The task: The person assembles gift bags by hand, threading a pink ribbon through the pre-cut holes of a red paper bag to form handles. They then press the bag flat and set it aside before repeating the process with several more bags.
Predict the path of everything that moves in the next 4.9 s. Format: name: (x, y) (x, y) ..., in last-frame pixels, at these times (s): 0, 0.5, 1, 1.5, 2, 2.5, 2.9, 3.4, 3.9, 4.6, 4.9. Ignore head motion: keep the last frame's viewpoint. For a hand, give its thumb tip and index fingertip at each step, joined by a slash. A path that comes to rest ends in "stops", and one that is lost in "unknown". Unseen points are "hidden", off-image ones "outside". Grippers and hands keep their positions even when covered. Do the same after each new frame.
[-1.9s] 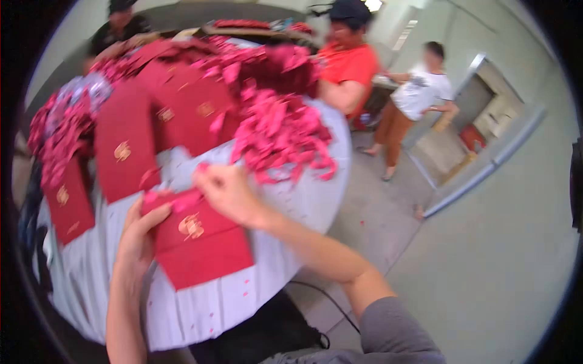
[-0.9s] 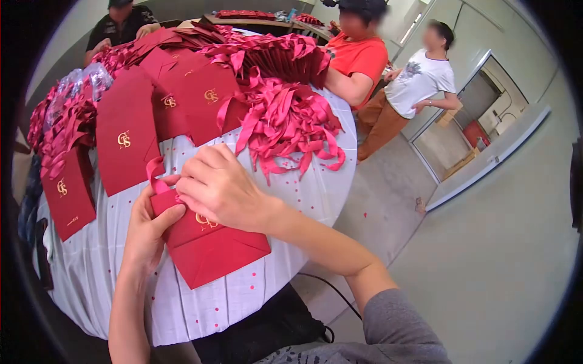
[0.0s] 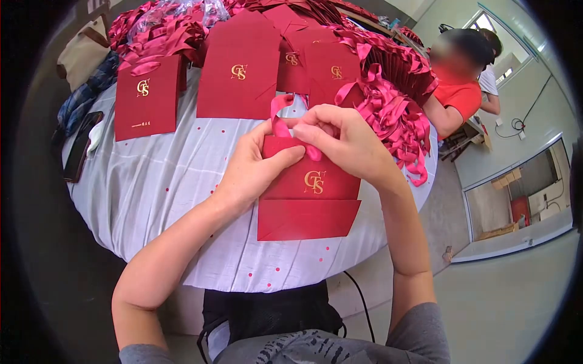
red paper gift bag: (308, 189) (311, 198) (310, 198) (313, 202) (312, 207) (315, 213) (317, 212) (353, 169) (310, 194) (296, 164) (291, 165)
pink satin ribbon: (310, 151) (318, 164) (316, 164) (320, 169) (320, 174) (323, 177) (322, 173) (353, 124) (347, 117) (339, 108) (282, 103)
left hand: (303, 151)/(300, 128) (306, 158)/(303, 133) (300, 159)/(287, 120) (305, 164)/(294, 127) (306, 169)/(305, 142) (309, 172)/(292, 129) (311, 173)/(292, 128) (300, 128)/(292, 111) (295, 144)/(316, 125) (281, 122)/(289, 113) (280, 124)/(287, 116)
right hand: (299, 135)/(306, 138) (288, 141)/(304, 144) (284, 135)/(287, 139) (284, 119)/(284, 121) (355, 130)/(362, 169) (339, 130)/(321, 128) (344, 128)/(330, 133) (386, 129)/(386, 122) (274, 112)/(286, 101) (343, 131)/(347, 91) (341, 150)/(334, 120)

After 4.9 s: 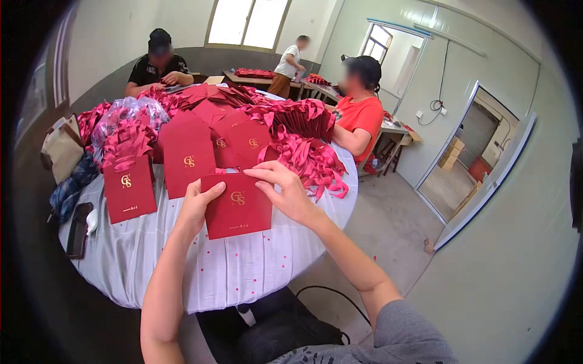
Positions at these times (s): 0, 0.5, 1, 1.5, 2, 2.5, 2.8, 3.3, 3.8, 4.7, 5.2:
red paper gift bag: (237, 205) (250, 208) (241, 200) (229, 196) (223, 179) (227, 184) (227, 185) (228, 199) (232, 207) (240, 167) (246, 163)
pink satin ribbon: (221, 171) (243, 174) (221, 171) (211, 170) (218, 147) (229, 152) (231, 152) hidden hidden (232, 159) (238, 158)
pink satin ribbon: hidden hidden hidden hidden hidden (268, 154) (266, 147) (251, 151) (240, 192) (259, 146) (263, 143)
left hand: (224, 183)/(226, 179) (232, 193)/(238, 175) (222, 194)/(229, 182) (208, 193)/(209, 187) (196, 177)/(196, 170) (201, 183)/(202, 175) (198, 181)/(200, 172) (203, 187)/(207, 180) (206, 189)/(211, 183) (223, 190)/(227, 179) (227, 193)/(233, 178)
right hand: (260, 186)/(249, 171) (258, 192)/(260, 177) (254, 192)/(257, 183) (247, 191)/(249, 185) (303, 158)/(298, 154) (271, 185)/(272, 183) (270, 140)/(268, 140) (228, 187)/(227, 182) (225, 191)/(226, 189) (233, 187)/(239, 189) (233, 184)/(238, 185)

